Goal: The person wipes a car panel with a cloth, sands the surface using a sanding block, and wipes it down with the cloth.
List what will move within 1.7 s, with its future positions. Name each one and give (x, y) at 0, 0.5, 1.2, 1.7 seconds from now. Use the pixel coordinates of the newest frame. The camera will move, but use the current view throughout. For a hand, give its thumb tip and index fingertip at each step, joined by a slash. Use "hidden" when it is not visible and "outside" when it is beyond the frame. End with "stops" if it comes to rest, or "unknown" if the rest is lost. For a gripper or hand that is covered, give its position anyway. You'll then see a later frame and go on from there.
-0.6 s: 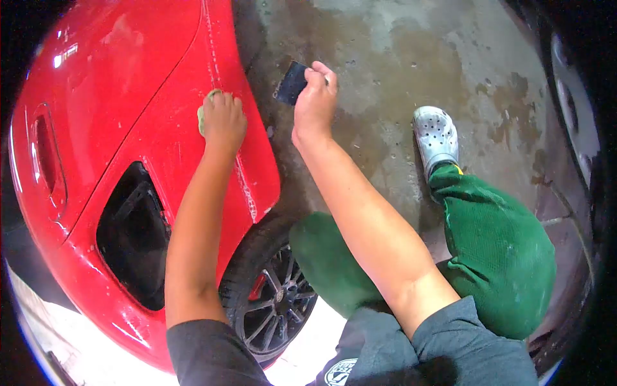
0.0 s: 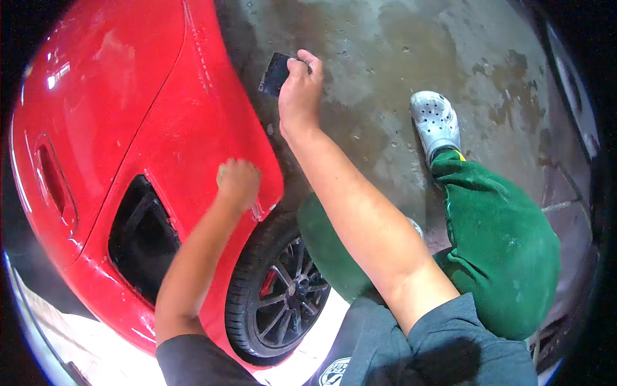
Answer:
green wiping cloth: (224, 174) (240, 208) (307, 297) (325, 297)
black sanding block: (276, 75) (249, 130) (266, 194) (280, 229)
left hand: (250, 181)/(248, 180) (265, 210)/(263, 210) (291, 289)/(300, 281) (304, 291)/(319, 286)
right hand: (292, 61)/(297, 54) (251, 103)/(252, 110) (246, 184)/(236, 168) (259, 220)/(253, 210)

